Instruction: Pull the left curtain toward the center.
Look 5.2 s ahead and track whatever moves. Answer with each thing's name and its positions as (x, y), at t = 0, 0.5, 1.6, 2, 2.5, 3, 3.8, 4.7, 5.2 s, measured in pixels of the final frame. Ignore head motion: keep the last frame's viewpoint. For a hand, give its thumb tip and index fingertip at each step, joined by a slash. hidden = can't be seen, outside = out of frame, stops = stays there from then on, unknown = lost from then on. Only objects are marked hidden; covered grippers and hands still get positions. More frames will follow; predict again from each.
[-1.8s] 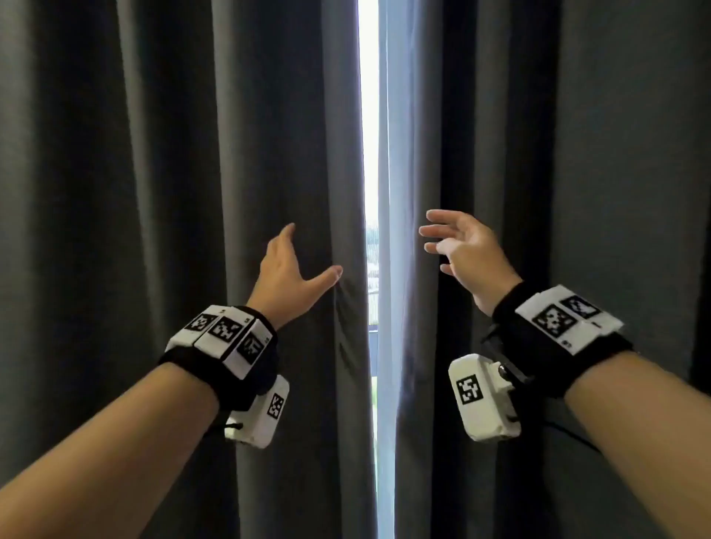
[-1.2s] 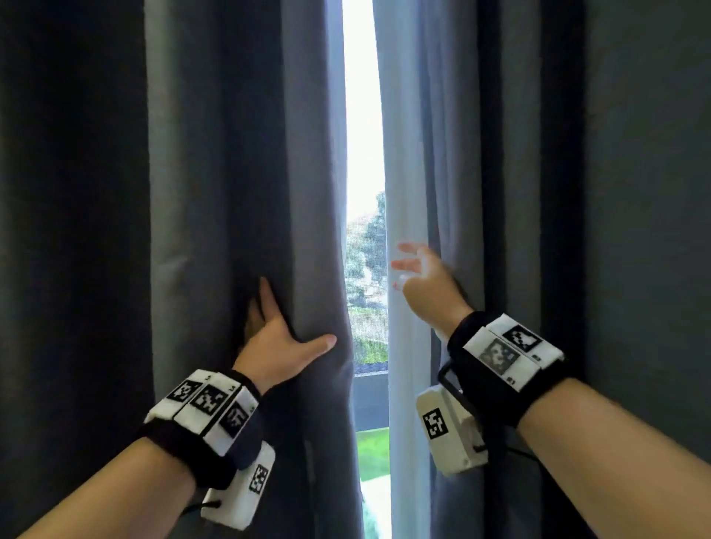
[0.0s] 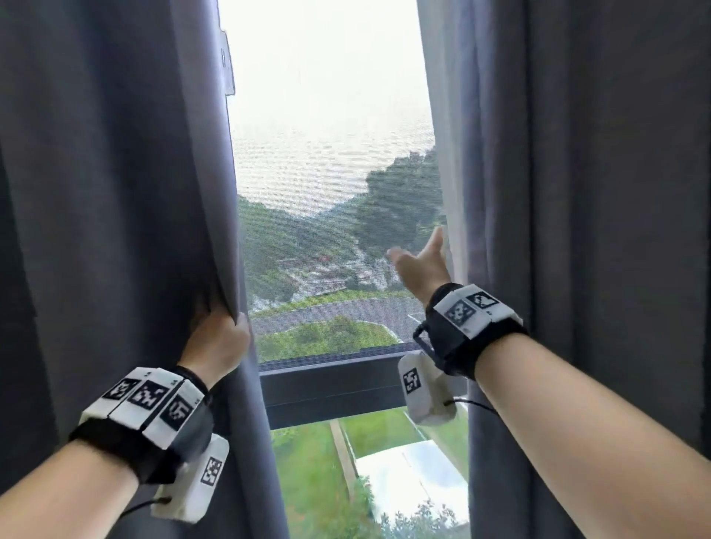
grey curtain with white sheer layer: (122, 256) outside outside outside outside outside outside outside hidden
grey curtain with white sheer layer: (578, 256) (427, 182) hidden hidden hidden hidden hidden hidden hidden
left hand: (237, 316)/(215, 294) (117, 344)/(137, 340) outside outside outside unknown
right hand: (389, 253)/(437, 228) (172, 134)/(237, 161) outside/(62, 128) outside unknown

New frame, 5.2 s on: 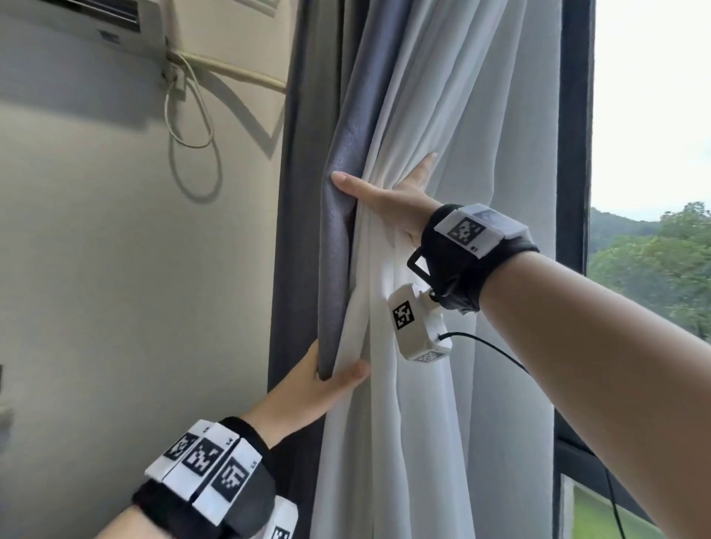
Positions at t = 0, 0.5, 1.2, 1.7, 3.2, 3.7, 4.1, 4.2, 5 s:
grey curtain with white sheer layer: (367, 261) (344, 256) (393, 239) (371, 261) (302, 250) (303, 254) (295, 250) (291, 249) (294, 256)
left hand: (371, 362)/(365, 330) (347, 344)/(327, 322) (394, 332)/(382, 316) (362, 327)/(356, 316) (308, 304)/(293, 294) (297, 299)/(285, 295) (293, 293)/(282, 287) stops
right hand: (320, 167)/(433, 149) (337, 205)/(419, 175) (421, 213)/(506, 176) (380, 213)/(449, 191) (304, 223)/(350, 215) (304, 215)/(345, 199) (280, 217)/(319, 198) (278, 217)/(315, 198) (294, 218)/(313, 210)

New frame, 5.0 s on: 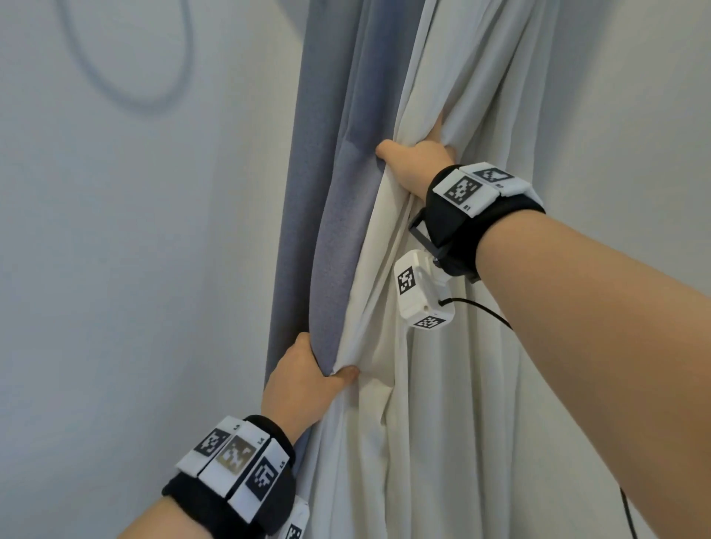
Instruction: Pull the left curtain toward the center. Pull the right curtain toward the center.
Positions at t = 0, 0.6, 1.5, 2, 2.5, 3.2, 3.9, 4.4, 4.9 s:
grey curtain with white sheer layer: (378, 256) (480, 277) hidden hidden hidden hidden hidden hidden hidden
left hand: (358, 364)/(326, 343) (460, 470)/(414, 433) unknown
right hand: (378, 146)/(420, 136) (500, 150)/(619, 94) unknown

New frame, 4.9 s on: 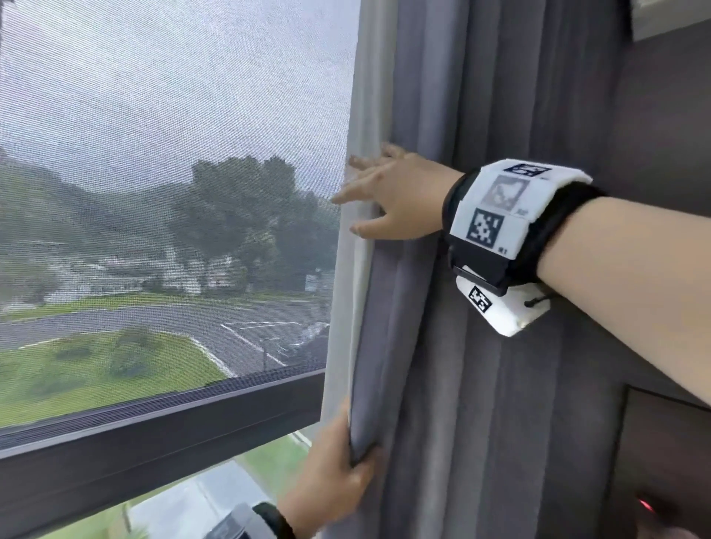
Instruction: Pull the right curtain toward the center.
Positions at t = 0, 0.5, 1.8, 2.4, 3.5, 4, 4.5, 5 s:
grey curtain with white sheer layer: (444, 283) (438, 299) (460, 299) (454, 294) (481, 278) (513, 278) (537, 269) (551, 279)
left hand: (379, 446)/(380, 387) (359, 437)/(377, 405) (452, 374)/(443, 319) (420, 365)/(430, 319) (440, 327)/(426, 327) (591, 364)/(574, 323) (531, 308)/(499, 289) (494, 301)/(451, 293)
right hand: (346, 224)/(324, 195) (410, 273)/(335, 206) (453, 250)/(435, 239) (447, 258)/(388, 238) (485, 267)/(458, 234) (547, 270)/(501, 252) (594, 275)/(581, 259) (611, 278)/(596, 260)

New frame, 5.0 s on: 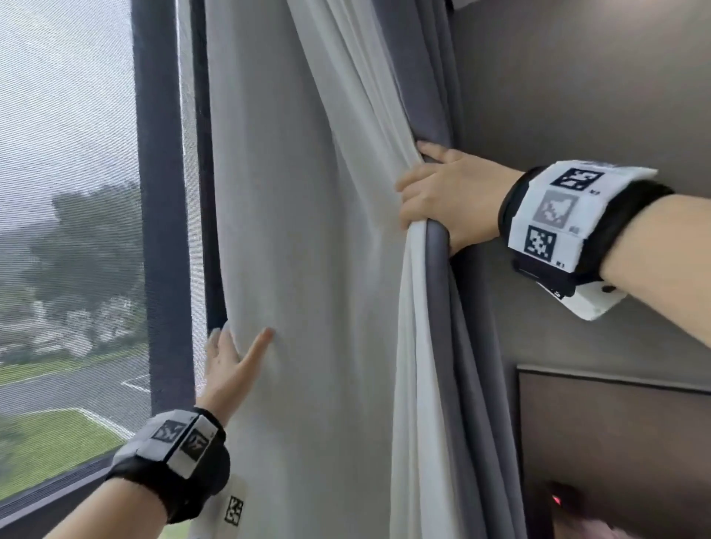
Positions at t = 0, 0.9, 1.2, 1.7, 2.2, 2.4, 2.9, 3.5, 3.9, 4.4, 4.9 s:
grey curtain with white sheer layer: (372, 272) (365, 278) (382, 271) (407, 258) (435, 262) (438, 264) (455, 266) (445, 260) (447, 266) (454, 271) (462, 266)
left hand: (272, 328)/(230, 322) (406, 346)/(403, 307) (416, 345)/(418, 303) (444, 329)/(445, 301) (358, 287)/(332, 280) (359, 305)/(338, 312) (476, 310)/(453, 292) (476, 299)/(439, 277) (478, 298)/(444, 277) (475, 294)/(460, 280) (424, 282)/(393, 282)
right hand: (427, 257)/(405, 233) (383, 261)/(344, 250) (403, 260)/(384, 256) (428, 254)/(406, 258) (472, 251)/(455, 249) (478, 251)/(456, 249) (467, 258)/(420, 225) (456, 250)/(404, 247) (462, 249)/(411, 249) (469, 256)/(448, 250) (481, 258)/(458, 249)

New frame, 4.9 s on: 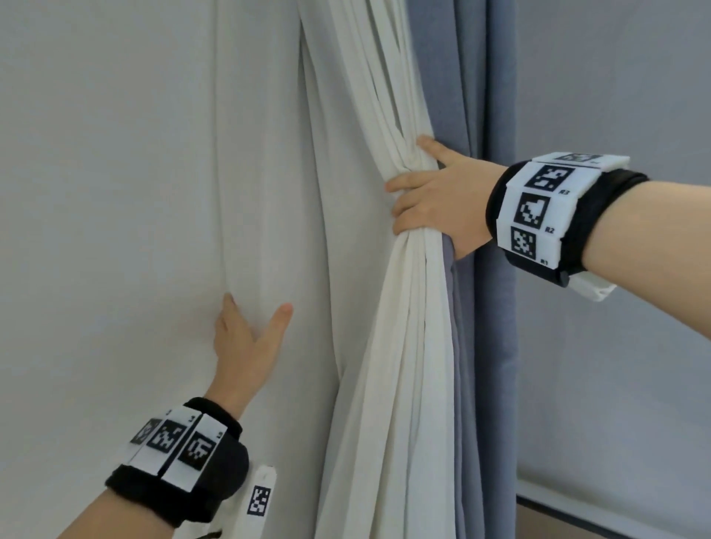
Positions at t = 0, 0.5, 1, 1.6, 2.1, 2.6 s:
grey curtain with white sheer layer: (400, 272) (425, 274) (424, 243) (433, 260) (430, 247) (412, 248)
left hand: (295, 302)/(236, 290) (453, 338)/(379, 293) (466, 317)/(401, 269) (468, 312)/(416, 261) (444, 310)/(410, 272) (444, 304)/(410, 270)
right hand: (448, 258)/(396, 229) (467, 252)/(400, 206) (473, 251)/(427, 217) (477, 253)/(437, 223) (417, 206)/(492, 166) (410, 201)/(470, 182)

